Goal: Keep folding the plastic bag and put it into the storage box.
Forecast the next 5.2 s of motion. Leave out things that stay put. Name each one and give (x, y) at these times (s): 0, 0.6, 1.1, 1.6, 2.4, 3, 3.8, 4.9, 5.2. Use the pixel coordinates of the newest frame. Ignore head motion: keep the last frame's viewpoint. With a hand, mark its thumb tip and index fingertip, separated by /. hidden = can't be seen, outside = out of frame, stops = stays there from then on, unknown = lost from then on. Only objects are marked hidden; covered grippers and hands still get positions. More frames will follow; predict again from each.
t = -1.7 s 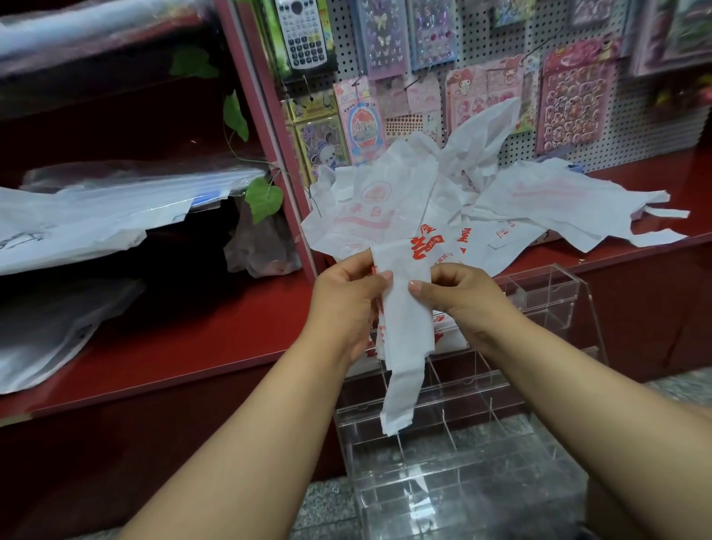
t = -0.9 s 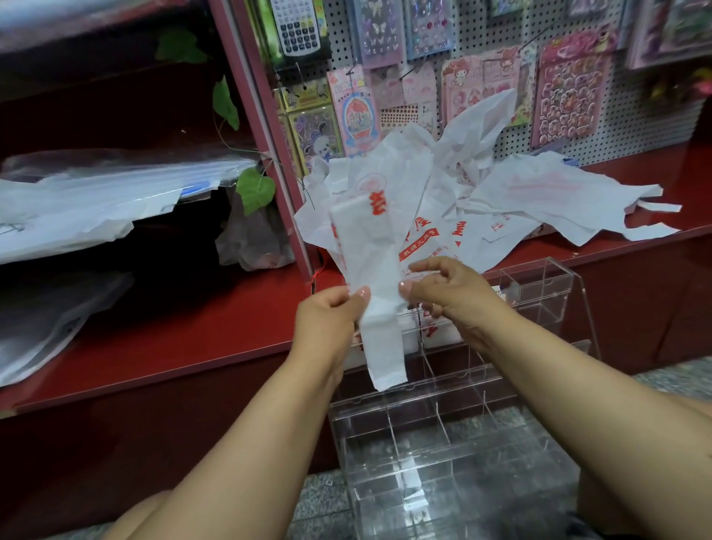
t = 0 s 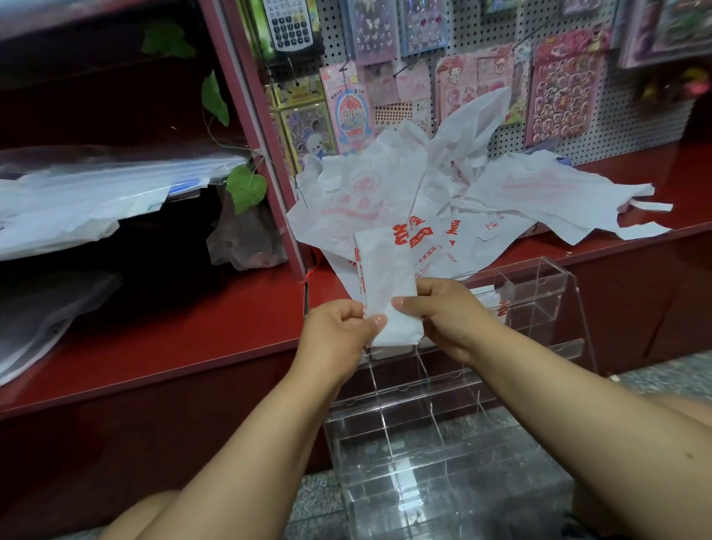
white plastic bag with red print: (388, 286) (380, 282) (386, 274) (404, 292) (479, 251) (481, 285) (476, 301) stops
left hand: (381, 316)/(377, 325) (378, 285)/(372, 294) (380, 286)/(387, 293) (397, 303)/(389, 329) (463, 241)/(465, 245) (466, 273)/(465, 272) (429, 262)/(430, 285) (257, 248)/(260, 257) (245, 278)/(247, 282)
right hand: (392, 305)/(384, 293) (392, 301)/(401, 266) (399, 291)/(401, 295) (408, 270)/(400, 277) (487, 234)/(489, 236) (488, 269)/(490, 273) (440, 266)/(458, 283) (290, 290)/(308, 304) (290, 291)/(302, 305)

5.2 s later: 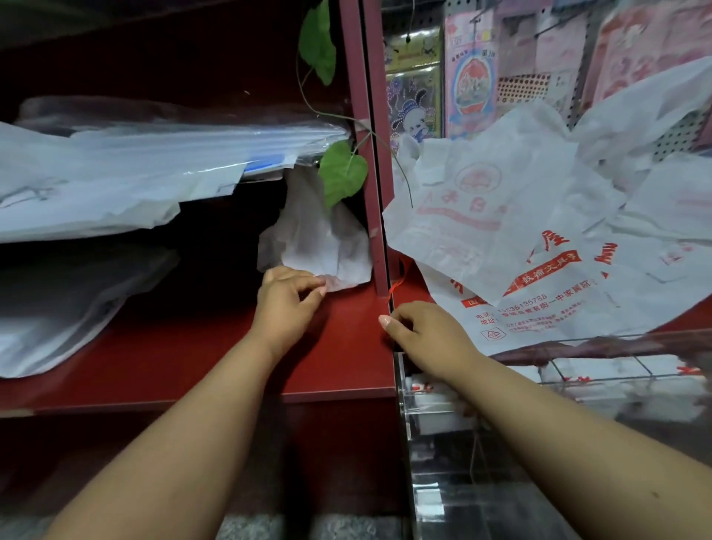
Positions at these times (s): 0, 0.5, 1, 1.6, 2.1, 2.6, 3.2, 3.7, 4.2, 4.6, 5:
white plastic bag with red print: (315, 239) (304, 349) (381, 454) outside (456, 464) (418, 430) (414, 417) (403, 377) (416, 415) (398, 417) (437, 415)
left hand: (320, 286)/(321, 291) (289, 267)/(258, 197) (219, 229)/(241, 242) (635, 362)/(508, 283) (349, 301)/(356, 305) (298, 315)/(317, 326) (261, 332)/(285, 334) (272, 333)/(293, 339) (285, 352)/(318, 405) (288, 409)/(306, 411) (290, 395)/(298, 392)
right hand: (380, 316)/(395, 338) (365, 314)/(378, 316) (573, 258)/(576, 293) (549, 227)/(617, 308) (629, 351)/(602, 369) (528, 517)/(491, 441) (645, 373)/(680, 360) (698, 317)/(618, 329) (505, 393)/(530, 413) (546, 413)/(564, 417) (655, 433)/(622, 418)

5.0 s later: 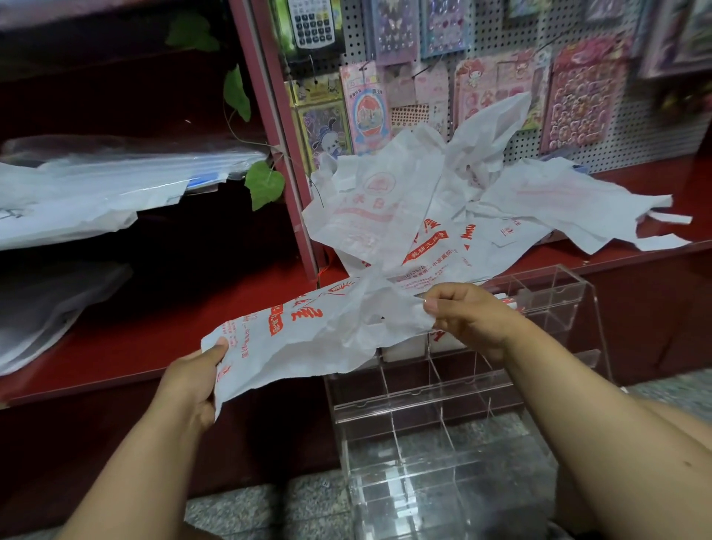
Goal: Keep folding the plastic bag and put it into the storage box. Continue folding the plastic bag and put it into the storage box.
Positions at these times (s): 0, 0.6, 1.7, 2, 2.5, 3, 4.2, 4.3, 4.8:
white plastic bag with red print: (323, 328) (318, 332) (317, 337) (315, 335) (314, 327) (320, 359) (368, 328) (369, 328) (365, 315)
left hand: (232, 343)/(238, 342) (234, 340)/(239, 343) (208, 337)/(207, 338) (207, 337)/(206, 336) (213, 340)/(213, 341) (252, 361)/(259, 365) (265, 326)/(258, 298) (268, 328)/(261, 304) (255, 305)/(246, 311)
right hand: (422, 307)/(424, 313) (432, 304)/(428, 311) (451, 324)/(445, 299) (454, 325)/(422, 314) (436, 305)/(435, 315) (386, 325)/(389, 345) (448, 300)/(439, 271) (450, 294)/(441, 272) (461, 257)/(459, 272)

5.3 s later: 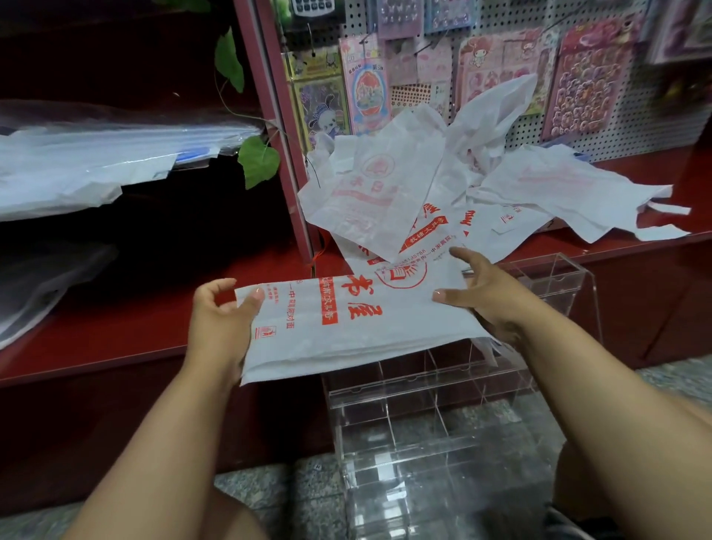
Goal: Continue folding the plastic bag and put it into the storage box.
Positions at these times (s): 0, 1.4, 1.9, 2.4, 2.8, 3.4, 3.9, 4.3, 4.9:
white plastic bag with red print: (358, 315) (352, 316) (376, 320) (391, 314) (389, 302) (398, 309) (405, 318) (416, 320) (411, 318)
left hand: (260, 288)/(236, 278) (264, 312)/(255, 312) (354, 231)/(348, 223) (366, 225)/(379, 225) (375, 221)/(398, 216) (387, 291)/(393, 293) (380, 244)/(399, 248) (397, 260)/(407, 244) (407, 324)/(409, 323)
right hand: (431, 293)/(446, 254) (426, 306)/(426, 296) (390, 342)/(387, 330) (393, 319)/(386, 304) (395, 302)/(389, 297) (406, 279)/(406, 293) (413, 281)/(417, 286) (421, 281)/(420, 284) (421, 269)/(437, 257)

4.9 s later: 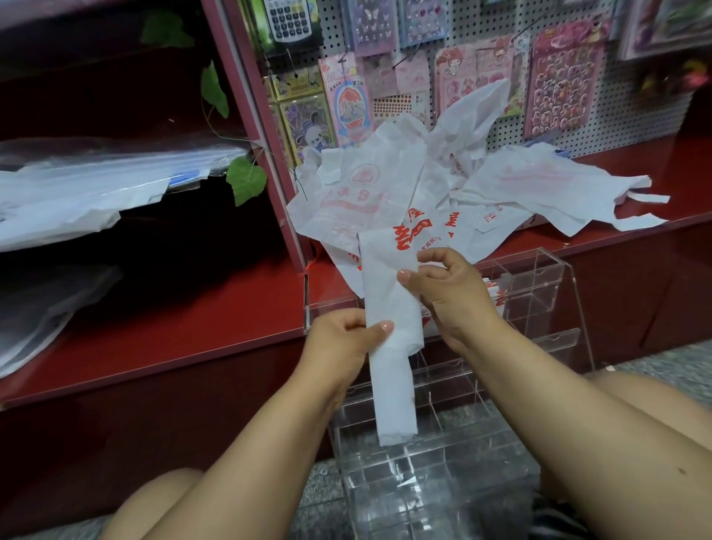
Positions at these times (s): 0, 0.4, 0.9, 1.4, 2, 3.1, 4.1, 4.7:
white plastic bag with red print: (392, 317) (337, 299) (343, 303) (358, 308) (355, 319) (390, 315) (499, 239) (532, 248)
left hand: (388, 323)/(389, 322) (344, 307)/(347, 310) (356, 329)/(357, 326) (368, 327)/(358, 337) (362, 317)/(356, 330) (392, 313)/(380, 344) (470, 221)/(467, 235) (513, 244)/(509, 255)
right hand: (397, 271)/(413, 258) (364, 348)/(370, 347) (377, 315)/(357, 318) (371, 332)/(378, 268) (373, 342)/(374, 274) (392, 271)/(387, 301) (498, 225)/(501, 237) (535, 246)/(534, 250)

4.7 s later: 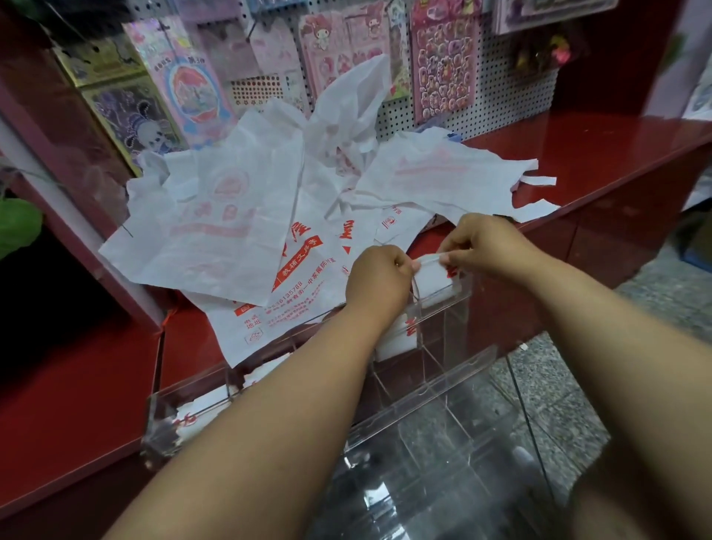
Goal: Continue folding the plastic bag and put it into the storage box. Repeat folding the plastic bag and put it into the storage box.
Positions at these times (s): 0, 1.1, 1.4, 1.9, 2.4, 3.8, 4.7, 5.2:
white plastic bag with red print: (434, 278) (422, 331) stops
white plastic bag with faint print: (217, 217) (219, 241) (247, 382) (248, 437) (238, 406) (224, 370) (199, 410) (242, 397)
left hand: (415, 260)/(413, 276) (170, 297)/(160, 267) (133, 435)/(156, 398) (125, 487)/(144, 434) (81, 451)/(77, 410) (74, 441)/(77, 412) (12, 376)/(24, 380) (195, 402)/(216, 399)
right hand: (440, 258)/(440, 263) (348, 279)/(345, 281) (375, 236)/(392, 260) (339, 381)/(355, 349) (328, 347)/(311, 309) (323, 349)/(312, 317) (300, 445)/(300, 404) (237, 408)/(231, 401)

